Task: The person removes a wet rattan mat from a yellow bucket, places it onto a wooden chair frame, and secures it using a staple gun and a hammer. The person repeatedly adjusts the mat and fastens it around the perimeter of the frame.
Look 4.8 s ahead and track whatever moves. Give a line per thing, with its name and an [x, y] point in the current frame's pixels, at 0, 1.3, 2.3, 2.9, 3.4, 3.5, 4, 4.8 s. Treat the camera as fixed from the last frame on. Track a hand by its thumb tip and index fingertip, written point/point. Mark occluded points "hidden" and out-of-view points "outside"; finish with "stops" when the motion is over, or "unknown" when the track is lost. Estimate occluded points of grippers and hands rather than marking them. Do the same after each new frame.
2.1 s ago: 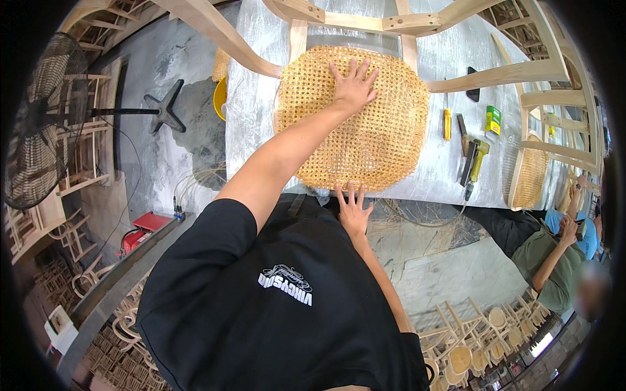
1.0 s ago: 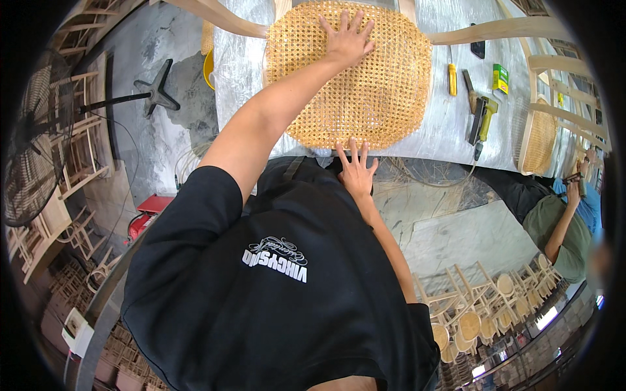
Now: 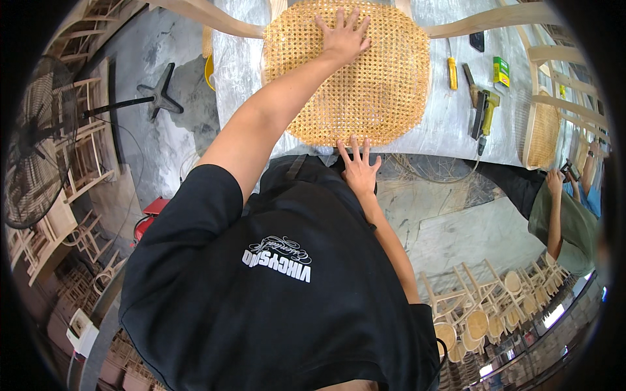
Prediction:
left hand: [370, 37]/[368, 15] [369, 37]/[367, 16] [374, 50]/[373, 19] [370, 57]/[370, 22] [365, 54]/[369, 19] [367, 55]/[371, 20] [339, 20]/[364, 15] [345, 29]/[365, 14]
right hand: [347, 167]/[338, 139] [348, 167]/[338, 138] [346, 166]/[339, 138] [347, 162]/[339, 139] [345, 160]/[337, 137] stops

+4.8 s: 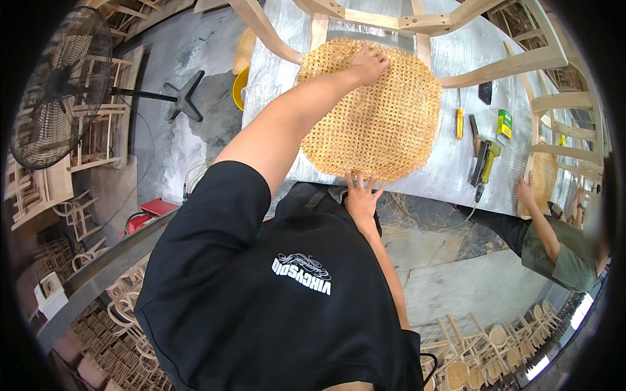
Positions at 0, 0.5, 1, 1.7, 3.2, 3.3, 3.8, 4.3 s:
left hand: [370, 71]/[389, 59] [383, 92]/[386, 60] stops
right hand: [351, 189]/[349, 171] [349, 195]/[347, 171] [343, 205]/[346, 170] [339, 201]/[338, 167] [343, 189]/[338, 168] stops

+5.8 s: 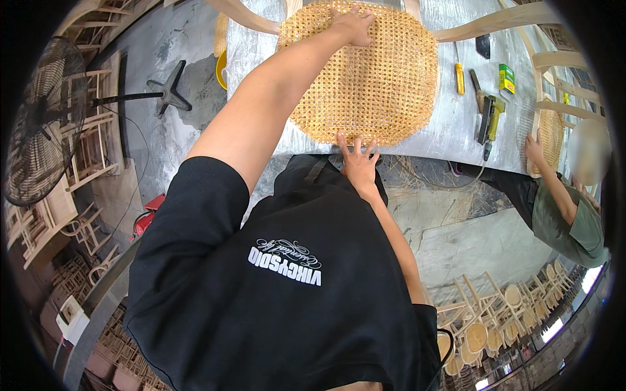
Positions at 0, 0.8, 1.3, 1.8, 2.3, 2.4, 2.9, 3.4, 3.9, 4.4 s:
left hand: [364, 38]/[373, 15] [363, 14]/[367, 13] [293, 48]/[290, 38] [278, 44]/[274, 45] stops

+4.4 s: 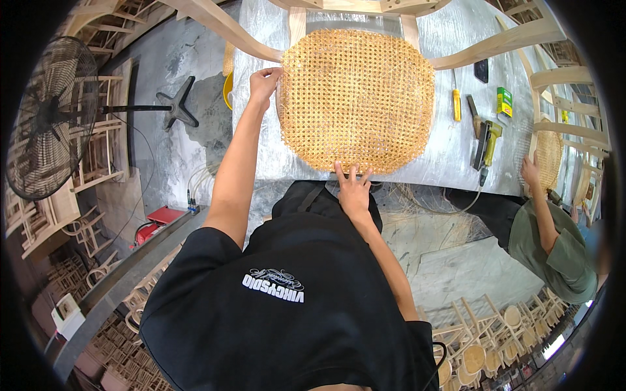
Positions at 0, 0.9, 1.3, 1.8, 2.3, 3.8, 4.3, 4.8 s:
woven rattan mat: [357, 102] [354, 100] [356, 103] [356, 102] [361, 105] [349, 105] [354, 111] [352, 117]
wooden-handled chisel: [475, 116] [475, 116] [475, 116] [475, 116] [475, 116] [468, 106] [481, 161] [355, 189]
left hand: [283, 67]/[282, 71] [367, 36]/[359, 27] [386, 33]/[370, 38] [381, 32]/[365, 43] [387, 36]/[372, 44] [371, 31]/[359, 33] [380, 34]/[370, 34] [383, 33]/[370, 36]
right hand: [344, 183]/[337, 161] [344, 183]/[336, 161] [343, 190]/[336, 163] [343, 185]/[333, 166] [344, 201]/[338, 168] [468, 109]/[475, 110] [489, 155]/[483, 155] [348, 200]/[361, 194]

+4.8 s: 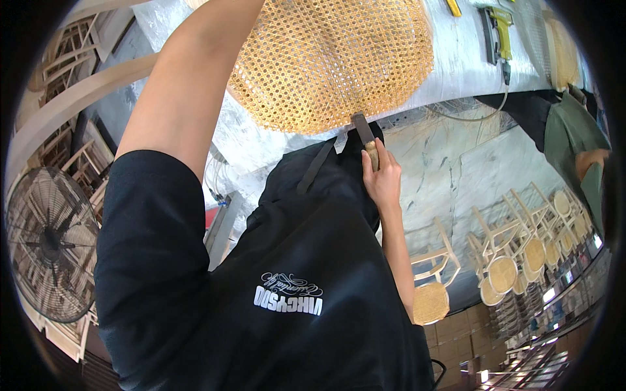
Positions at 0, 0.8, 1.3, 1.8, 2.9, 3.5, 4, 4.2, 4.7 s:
woven rattan mat: [328, 51] [311, 47] [310, 44] [314, 53] [314, 54] [321, 44] [316, 54] stops
wooden-handled chisel: [369, 142] [381, 152] [377, 148] [374, 128] [384, 127] [397, 131] [391, 122] [389, 118] [369, 141]
right hand: [365, 152]/[378, 138] [362, 155]/[374, 144] [358, 150]/[368, 142] [358, 141]/[363, 145] [367, 138]/[372, 142] [379, 136]/[387, 137] [375, 130]/[381, 133] [377, 128]/[382, 130] [357, 146]/[363, 147]

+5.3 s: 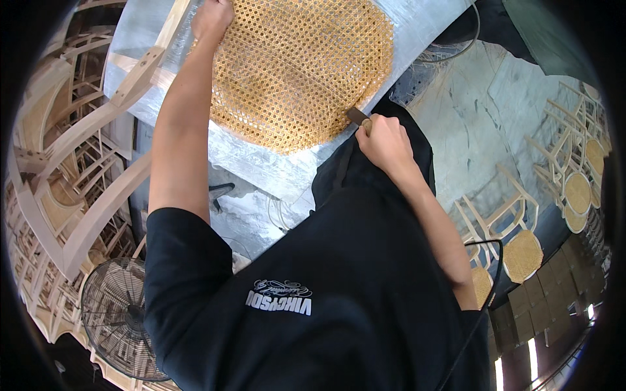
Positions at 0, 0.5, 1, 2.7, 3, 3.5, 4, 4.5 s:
wooden-handled chisel: [363, 121] [361, 127] [349, 119] [366, 119] [354, 109] [366, 111] [376, 105] [380, 104]
right hand: [364, 128]/[372, 131] [361, 136]/[369, 133] [351, 131]/[354, 136] [365, 128]/[373, 130] [358, 122]/[362, 123] [368, 121]/[374, 123] [378, 114]/[388, 116] [380, 114]/[392, 113]

